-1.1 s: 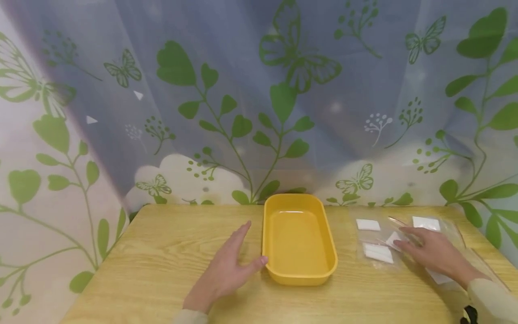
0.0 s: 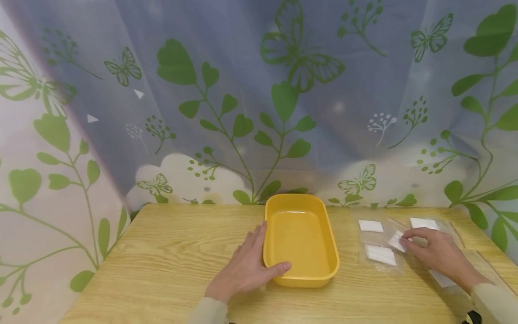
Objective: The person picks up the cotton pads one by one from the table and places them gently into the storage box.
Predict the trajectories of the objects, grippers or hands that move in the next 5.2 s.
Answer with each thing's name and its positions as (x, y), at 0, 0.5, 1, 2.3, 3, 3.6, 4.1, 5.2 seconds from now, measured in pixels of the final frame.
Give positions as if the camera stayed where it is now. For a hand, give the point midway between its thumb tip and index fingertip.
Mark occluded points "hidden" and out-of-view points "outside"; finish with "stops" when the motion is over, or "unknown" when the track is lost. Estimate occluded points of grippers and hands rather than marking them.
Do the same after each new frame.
small clear zip bag with cotton pad: (397, 239) (392, 237) (386, 236) (345, 236) (324, 238) (310, 242) (306, 245) (307, 253)
right hand: (392, 237) (389, 232) (383, 233) (345, 235) (327, 238) (312, 242) (308, 245) (309, 238)

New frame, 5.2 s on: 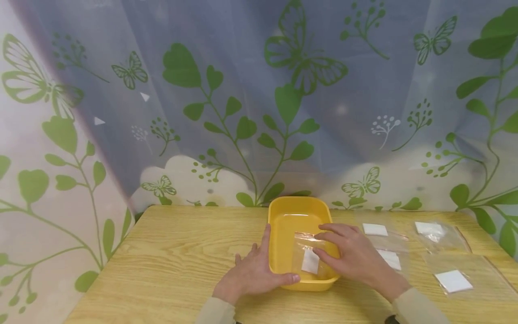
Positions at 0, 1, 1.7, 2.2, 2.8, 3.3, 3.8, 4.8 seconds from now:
right hand: (313, 241) (347, 236) (365, 241) (375, 238) (381, 222) (374, 230) stops

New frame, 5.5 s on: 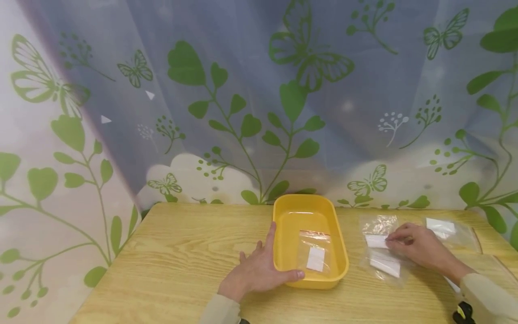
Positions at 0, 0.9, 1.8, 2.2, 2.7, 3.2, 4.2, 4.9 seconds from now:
clear zip bag with flat cotton pad: (378, 239) (376, 238) (361, 232) (349, 230) (330, 230) (317, 233) (305, 236) (301, 237)
right hand: (380, 241) (379, 234) (365, 229) (353, 225) (337, 225) (325, 228) (313, 232) (308, 233)

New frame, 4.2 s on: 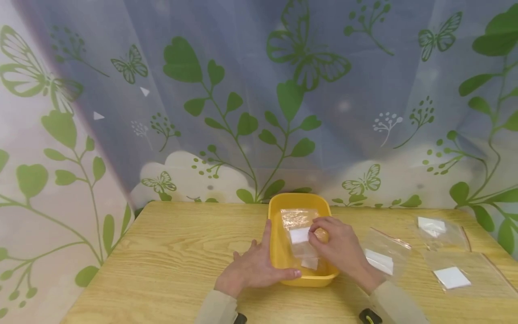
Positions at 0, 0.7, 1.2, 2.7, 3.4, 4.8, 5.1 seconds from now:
clear zip bag with flat cotton pad: (300, 235) (296, 236) (289, 244) stops
right hand: (308, 231) (303, 231) (310, 224) (348, 231) (361, 238) (371, 254) (371, 252)

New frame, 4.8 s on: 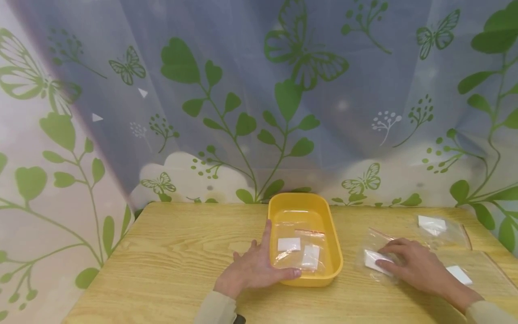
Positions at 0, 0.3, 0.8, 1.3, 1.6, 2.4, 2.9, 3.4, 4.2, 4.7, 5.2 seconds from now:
clear zip bag with thick cotton pad: (377, 260) (377, 260) (378, 259) (376, 258) (373, 255) (364, 251) (359, 244) (344, 237) (323, 235) (312, 233) (302, 234)
right hand: (371, 253) (371, 252) (372, 252) (372, 251) (369, 248) (363, 244) (358, 237) (344, 231) (325, 227) (313, 225) (304, 227)

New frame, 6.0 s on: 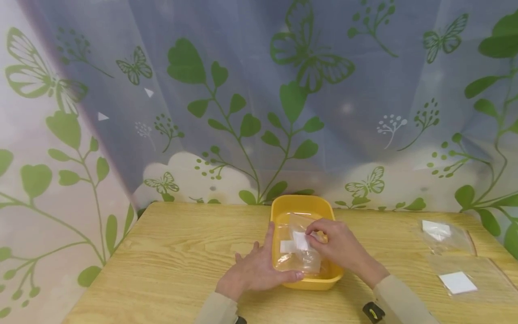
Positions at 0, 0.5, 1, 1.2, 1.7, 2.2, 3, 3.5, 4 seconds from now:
clear zip bag with thick cotton pad: (302, 240) (300, 243) (305, 251) stops
right hand: (304, 233) (302, 233) (308, 222) (313, 222) (326, 222) (347, 228) (374, 237) (392, 243) (414, 248)

